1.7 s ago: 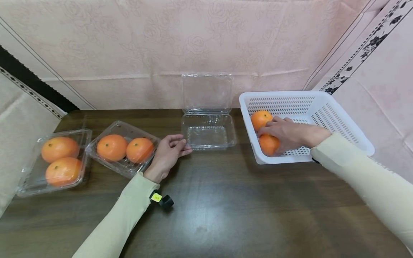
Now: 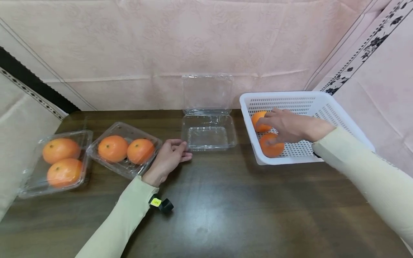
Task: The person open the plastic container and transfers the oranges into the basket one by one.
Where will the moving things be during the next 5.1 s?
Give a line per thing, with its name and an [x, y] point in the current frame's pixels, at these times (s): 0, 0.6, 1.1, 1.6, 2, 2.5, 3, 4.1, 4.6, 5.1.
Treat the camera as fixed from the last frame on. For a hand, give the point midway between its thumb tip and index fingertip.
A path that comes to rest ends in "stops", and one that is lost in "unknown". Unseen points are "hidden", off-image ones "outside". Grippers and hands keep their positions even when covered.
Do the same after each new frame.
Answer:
clear plastic clamshell container: [208, 123] [208, 123] [208, 123] [208, 122] [211, 119] [221, 114] [221, 113] [229, 111] stops
left hand: [182, 142] [170, 146] [173, 144] [189, 138] [194, 133] [204, 128] [200, 125] [111, 148] [101, 156] [107, 156]
right hand: [260, 138] [253, 130] [245, 135] [250, 144] [250, 145] [252, 145] [246, 141] [176, 153] [140, 164] [137, 168]

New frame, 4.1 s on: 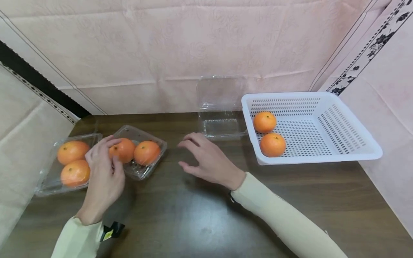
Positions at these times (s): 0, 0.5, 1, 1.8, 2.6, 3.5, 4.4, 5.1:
clear plastic clamshell container: [134, 152] [132, 151] [136, 151] [168, 158] [200, 161] [212, 156] [215, 141] [215, 142]
orange: [147, 153] [146, 153] [150, 152] [181, 157] [213, 157] [223, 152] stops
orange: [122, 150] [121, 150] [124, 150] [154, 158] [188, 163] [202, 161] stops
left hand: [117, 150] [108, 157] [114, 157] [151, 165] [182, 162] [187, 159] [189, 165] [188, 166]
right hand: [178, 154] [145, 164] [142, 169] [178, 174] [210, 172] [226, 158] [233, 145] [226, 156]

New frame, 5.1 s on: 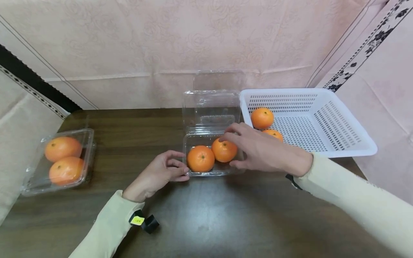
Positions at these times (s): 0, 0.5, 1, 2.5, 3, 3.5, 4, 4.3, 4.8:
orange: [224, 149] [225, 149] [225, 149] [225, 149] [226, 148] [230, 143] [237, 140] [241, 138] [247, 134]
right hand: [224, 153] [224, 152] [222, 154] [220, 151] [221, 151] [224, 149] [232, 146] [237, 143] [243, 138]

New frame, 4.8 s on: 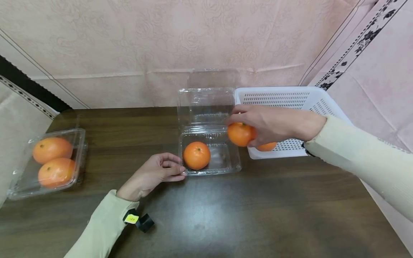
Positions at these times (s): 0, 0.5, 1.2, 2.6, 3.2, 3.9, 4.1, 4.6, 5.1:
orange: [242, 133] [249, 126] [260, 118] [273, 113] [279, 111] stops
right hand: [238, 137] [245, 131] [256, 122] [268, 116] [274, 114] stops

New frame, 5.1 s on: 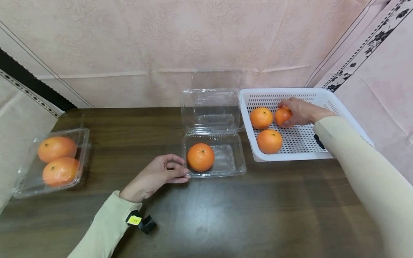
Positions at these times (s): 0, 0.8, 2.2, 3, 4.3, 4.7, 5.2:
right hand: [278, 117] [281, 112] [258, 126] [232, 140] [200, 157] [197, 160] [194, 162]

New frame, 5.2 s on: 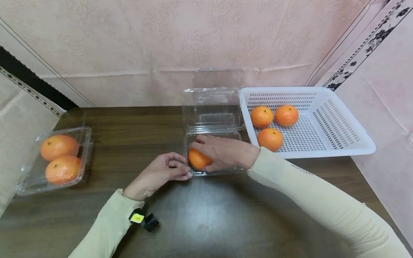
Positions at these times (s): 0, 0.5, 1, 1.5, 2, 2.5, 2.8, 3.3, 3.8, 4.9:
orange: [201, 157] [202, 158] [207, 157] [214, 155] [224, 148] [233, 142] [238, 140] [246, 136] [256, 131] [281, 125]
right hand: [195, 161] [196, 162] [201, 160] [208, 158] [218, 151] [227, 146] [231, 144] [239, 140] [249, 136] [273, 127]

